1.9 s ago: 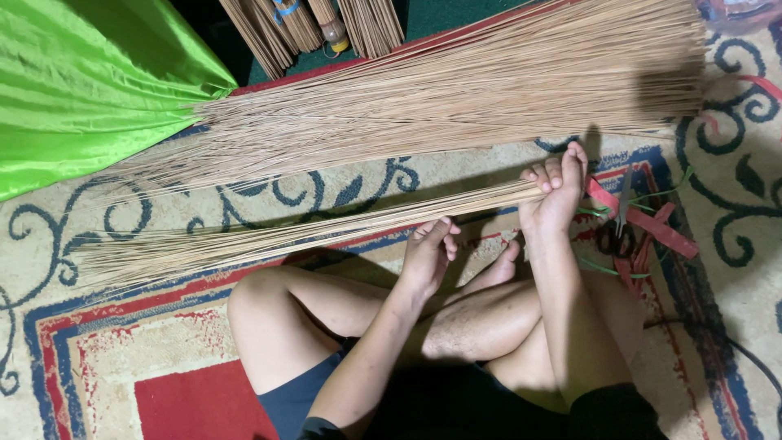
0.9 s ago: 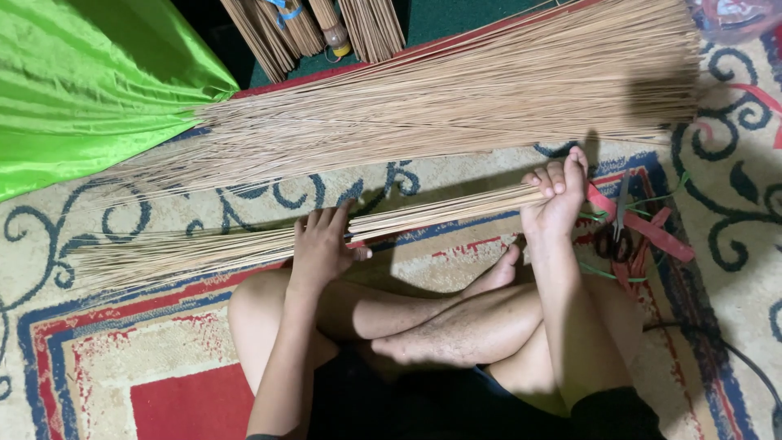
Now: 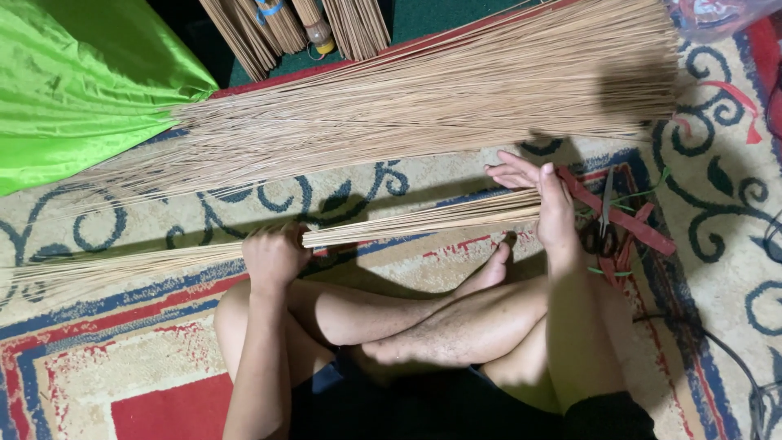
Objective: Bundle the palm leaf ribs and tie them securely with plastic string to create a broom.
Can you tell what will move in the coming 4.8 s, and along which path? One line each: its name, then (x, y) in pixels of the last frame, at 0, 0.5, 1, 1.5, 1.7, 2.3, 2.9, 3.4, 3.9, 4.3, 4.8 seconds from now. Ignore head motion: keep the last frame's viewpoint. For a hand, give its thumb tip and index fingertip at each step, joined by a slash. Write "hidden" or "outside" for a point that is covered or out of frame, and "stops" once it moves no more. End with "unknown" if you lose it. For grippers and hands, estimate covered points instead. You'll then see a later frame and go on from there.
left hand: (304, 229)/(298, 238) (311, 238)/(306, 233) (297, 224)/(295, 228) (293, 221)/(290, 231) (293, 221)/(289, 231) (296, 222)/(291, 229) (294, 221)/(288, 230) (301, 225)/(294, 234) (303, 225)/(299, 236) (288, 224)/(284, 233) (287, 227)/(283, 235)
right hand: (554, 165)/(501, 154) (544, 161)/(495, 155) (492, 227)/(473, 209) (475, 211)/(464, 225) (453, 225)/(450, 245) (495, 202)/(476, 205) (468, 216)/(464, 227) (594, 150)/(553, 130) (551, 169)/(480, 168) (461, 229)/(451, 217) (457, 247)/(471, 240)

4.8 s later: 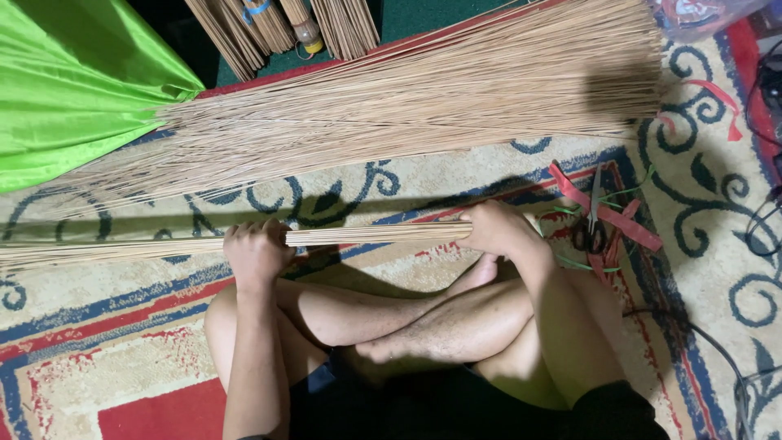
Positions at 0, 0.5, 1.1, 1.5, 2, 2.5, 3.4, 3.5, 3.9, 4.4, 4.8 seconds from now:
left hand: (282, 230)/(277, 237) (353, 249)/(341, 240) (357, 232)/(347, 233) (361, 230)/(349, 233) (366, 229)/(353, 227) (360, 228)/(348, 231) (376, 227)/(368, 214) (375, 224)/(365, 217) (372, 222)/(364, 218) (382, 231)/(370, 211) (379, 231)/(369, 213)
right hand: (452, 246)/(466, 239) (455, 221)/(462, 215) (519, 156)/(471, 141) (506, 157)/(443, 166) (451, 178)/(444, 183) (439, 229)/(445, 221) (439, 221)/(445, 221) (439, 221)/(446, 219) (434, 221)/(435, 205) stops

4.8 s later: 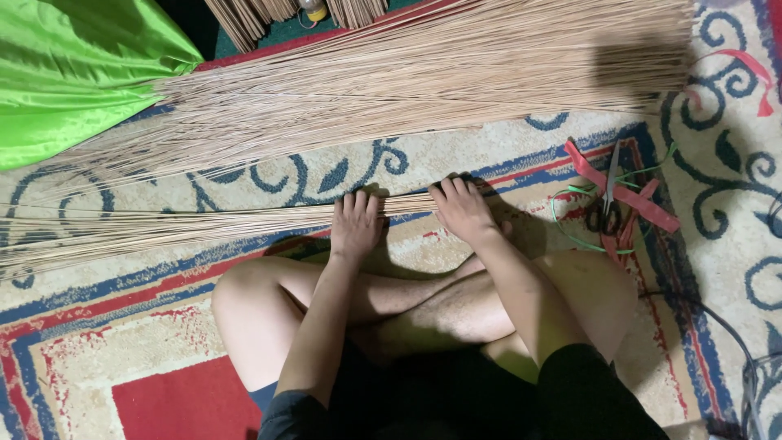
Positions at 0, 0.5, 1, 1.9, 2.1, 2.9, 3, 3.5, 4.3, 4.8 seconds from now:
small bundle of palm leaf ribs: (286, 220) (284, 215) (282, 212) (260, 219) stops
green plastic string: (574, 189) (574, 189) (574, 189) (566, 178) (556, 194) (530, 177) (519, 171) (482, 151) (428, 162) (425, 177)
left hand: (381, 223)/(371, 204) (381, 227)/(369, 196) (386, 210)/(369, 186) (518, 195)/(517, 187) (539, 211)/(537, 196) (507, 177)/(507, 168) (493, 165)/(494, 153) (432, 135)/(429, 137) (376, 131)/(354, 107) (500, 191)/(496, 186)
right hand: (440, 214)/(434, 192) (439, 219)/(433, 186) (442, 208)/(445, 182) (583, 184)/(579, 173) (569, 200)/(566, 184) (577, 193)/(581, 173) (576, 192)/(580, 165) (579, 197)/(586, 166) stops

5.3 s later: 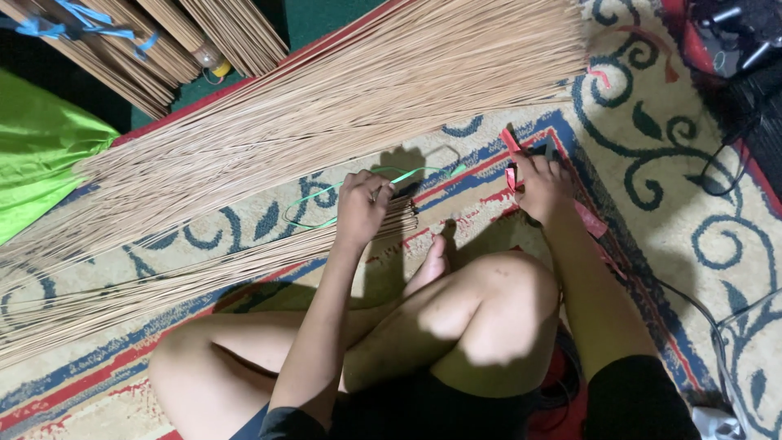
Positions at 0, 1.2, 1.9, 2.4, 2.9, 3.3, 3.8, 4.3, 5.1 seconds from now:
green plastic string: (386, 183) (259, 253) (338, 258) (367, 223) (408, 181) (394, 185) (385, 186) (312, 240) (286, 236)
left hand: (391, 187)/(391, 191) (191, 265)/(196, 268) (322, 273)/(329, 275) (363, 284)/(321, 225) (311, 283)/(306, 257) (397, 269)/(360, 208) (396, 236)/(370, 186) (248, 204)/(265, 215) (176, 224)/(181, 231)
right hand: (517, 196)/(516, 158) (393, 217)/(388, 216) (392, 216)/(384, 211) (403, 208)/(390, 211) (470, 158)/(458, 159) (439, 174)/(427, 174) (423, 184)/(410, 184) (339, 266)/(340, 284) (374, 230)/(371, 239)

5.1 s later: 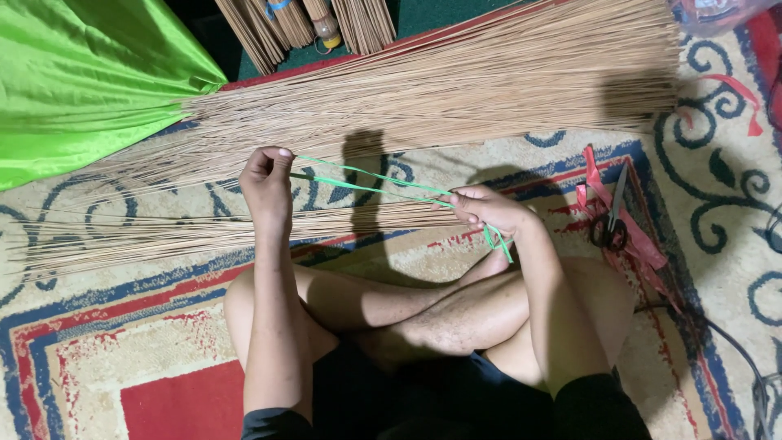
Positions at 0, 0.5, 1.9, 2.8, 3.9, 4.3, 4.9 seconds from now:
green plastic string: (373, 183) (375, 192) (404, 201) (406, 200) (390, 197) (386, 191) (388, 190)
left hand: (285, 150)/(289, 156) (265, 165)/(268, 173) (298, 210)/(298, 217) (296, 209)/(299, 208) (270, 205)/(274, 209) (266, 207)/(272, 209) (264, 208)/(270, 210)
right hand: (450, 196)/(441, 206) (472, 203)/(461, 211) (521, 187)/(508, 189) (517, 187)/(510, 187) (507, 183)/(505, 174) (502, 182)/(497, 161) (508, 182)/(506, 165)

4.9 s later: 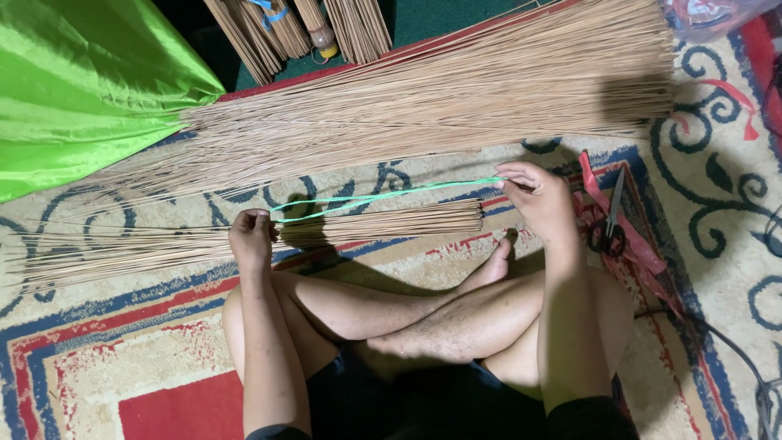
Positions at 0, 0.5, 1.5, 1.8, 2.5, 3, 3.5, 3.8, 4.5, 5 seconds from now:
green plastic string: (384, 194) (390, 195) (399, 195) (404, 193) (384, 201) (294, 234) (328, 214) (360, 207) (393, 204) (393, 204)
left hand: (262, 213)/(267, 216) (263, 209)/(268, 210) (275, 215)/(276, 212) (284, 214)/(288, 221) (265, 214)/(273, 222) (239, 213)/(249, 220) (318, 206)/(322, 207) (353, 210)/(356, 213) (377, 238)/(377, 223) (379, 237)/(384, 219)
right hand: (502, 186)/(500, 169) (516, 180)/(508, 165) (521, 174)/(513, 167) (526, 172)/(518, 166) (505, 188)/(496, 182) (492, 214)/(485, 211) (450, 231)/(446, 233) (439, 246)/(444, 243) (428, 241)/(425, 219) (429, 241)/(427, 222)

